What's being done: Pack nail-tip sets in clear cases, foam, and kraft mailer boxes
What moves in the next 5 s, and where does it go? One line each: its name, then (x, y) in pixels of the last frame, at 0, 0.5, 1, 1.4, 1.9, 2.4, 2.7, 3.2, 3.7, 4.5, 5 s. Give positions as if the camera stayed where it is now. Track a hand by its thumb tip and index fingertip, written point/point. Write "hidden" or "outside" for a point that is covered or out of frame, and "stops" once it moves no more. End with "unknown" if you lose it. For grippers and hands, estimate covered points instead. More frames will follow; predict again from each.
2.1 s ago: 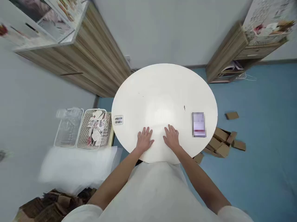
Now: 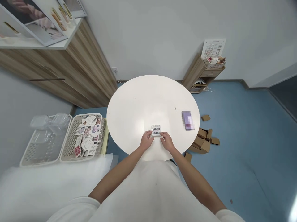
clear plastic case of nail tips: (156, 131) (159, 131) (158, 137) (158, 137) (158, 137) (158, 137) (158, 137) (158, 139) hidden hidden hidden
left hand: (153, 138)/(153, 132) (155, 140)/(154, 133) (150, 149)/(152, 142) (150, 150)/(150, 145) (148, 149)/(150, 148) (145, 139)/(145, 138) (146, 139)/(146, 134) (154, 148)/(156, 140) (152, 152)/(153, 147) (150, 137)/(150, 138) (147, 136)/(145, 135)
right hand: (162, 139)/(159, 133) (164, 140)/(160, 134) (162, 146)/(160, 145) (161, 146)/(160, 148) (166, 151)/(164, 149) (166, 140)/(166, 145) (165, 141)/(164, 139) (159, 145)/(159, 141) (158, 152)/(157, 148) (160, 136)/(157, 135) (164, 135)/(163, 130)

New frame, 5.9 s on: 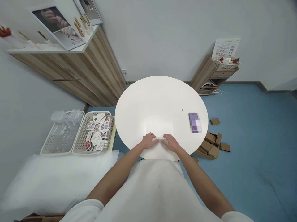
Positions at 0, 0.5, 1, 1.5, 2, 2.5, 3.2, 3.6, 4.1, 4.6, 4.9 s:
white foam wrapping sheet: (159, 131) (158, 130) (160, 129) (160, 134) (158, 137) (156, 136) (149, 139) (151, 139) stops
left hand: (158, 141)/(157, 140) (150, 135)/(147, 137) (151, 136)/(149, 128) (155, 144)/(160, 137) (156, 151)/(161, 144) (156, 155)/(162, 147) (143, 144)/(140, 141) (147, 148)/(144, 150) (151, 155)/(153, 153) (153, 150)/(154, 143) (153, 149)/(153, 141)
right hand: (163, 141)/(163, 140) (168, 132)/(167, 132) (170, 132)/(173, 127) (167, 139)/(169, 134) (169, 144)/(168, 142) (165, 144)/(163, 138) (155, 152)/(153, 142) (154, 152)/(153, 142) (154, 145)/(154, 142) (155, 150)/(154, 141) (157, 155)/(151, 142)

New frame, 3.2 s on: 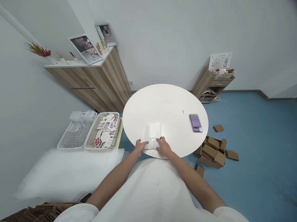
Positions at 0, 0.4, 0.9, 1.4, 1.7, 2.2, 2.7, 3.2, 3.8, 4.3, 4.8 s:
white foam wrapping sheet: (153, 137) (155, 137) (156, 137) (156, 136) (157, 136) (158, 139) (159, 139) (159, 140) (158, 138) (139, 129) (130, 121)
left hand: (147, 141)/(144, 140) (151, 145)/(148, 146) (155, 150)/(156, 150) (156, 147)/(157, 140) (156, 146)/(156, 138) (156, 144)/(155, 141) (155, 139)/(156, 138) (155, 139)/(152, 135) (155, 143)/(154, 138) (137, 134)/(135, 130) (127, 127)/(125, 122)
right hand: (158, 149)/(156, 140) (157, 149)/(156, 140) (158, 142)/(157, 140) (158, 147)/(157, 139) (160, 151)/(155, 139) (160, 141)/(161, 143) (160, 138)/(161, 134) (162, 135)/(166, 130) (162, 142)/(162, 138) (141, 130)/(143, 126) (129, 123)/(133, 119)

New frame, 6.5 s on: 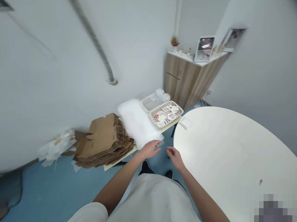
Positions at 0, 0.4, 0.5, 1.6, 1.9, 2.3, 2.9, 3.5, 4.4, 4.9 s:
kraft cardboard mailer box: (102, 134) (102, 134) (102, 134) (101, 137) (99, 134) (101, 136) (108, 141) (159, 147) (209, 167) (209, 163)
left hand: (160, 148)/(162, 141) (108, 145)/(109, 137) (101, 148)/(100, 140) (89, 151)/(92, 153) (79, 150)/(85, 151) (78, 160)/(89, 158) (81, 158)/(82, 152) (136, 146)/(139, 142) (192, 157)/(193, 154) (193, 157)/(196, 150)
right hand: (167, 151)/(166, 147) (128, 143)/(128, 139) (120, 142)/(121, 136) (102, 161)/(101, 153) (98, 165)/(102, 151) (111, 137)/(119, 130) (120, 143)/(127, 134) (177, 165)/(179, 154) (224, 201)/(220, 193) (224, 197)/(230, 196)

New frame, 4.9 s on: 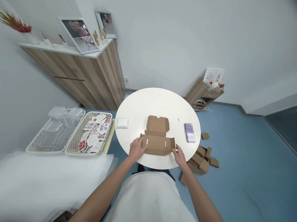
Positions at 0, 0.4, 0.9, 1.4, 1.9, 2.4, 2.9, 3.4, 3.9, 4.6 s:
kraft cardboard mailer box: (157, 137) (157, 135) (158, 135) (158, 134) (156, 142) (154, 143) (156, 142) (155, 142) (155, 142) (153, 146)
left hand: (146, 145)/(144, 138) (151, 157)/(151, 146) (152, 156)/(153, 135) (153, 150)/(154, 133) (148, 158)/(152, 141) (140, 155)/(136, 143) (138, 151)/(141, 144) (139, 151)/(140, 144) (147, 153)/(144, 146) (141, 152)/(141, 146)
right hand: (174, 148)/(176, 143) (173, 138)/(175, 135) (168, 127)/(167, 127) (169, 130)/(167, 132) (160, 159)/(161, 141) (160, 159)/(160, 144) (158, 162)/(160, 141) (156, 161)/(159, 140) (154, 162)/(158, 141) (155, 167)/(156, 144)

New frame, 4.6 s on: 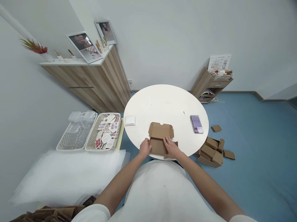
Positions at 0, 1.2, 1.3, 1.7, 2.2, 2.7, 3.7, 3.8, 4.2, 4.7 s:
kraft cardboard mailer box: (161, 140) (160, 138) (160, 138) (162, 139) (164, 136) (169, 127) stops
left hand: (149, 147)/(150, 142) (156, 155)/(153, 136) (156, 156)/(153, 136) (158, 156)/(154, 137) (160, 152)/(152, 139) (164, 143)/(161, 133) (160, 142)/(152, 134) (159, 142)/(151, 133) (142, 138)/(136, 131) (129, 127)/(124, 122)
right hand: (165, 159)/(163, 139) (173, 146)/(173, 143) (171, 148)/(172, 144) (173, 149)/(172, 145) unknown

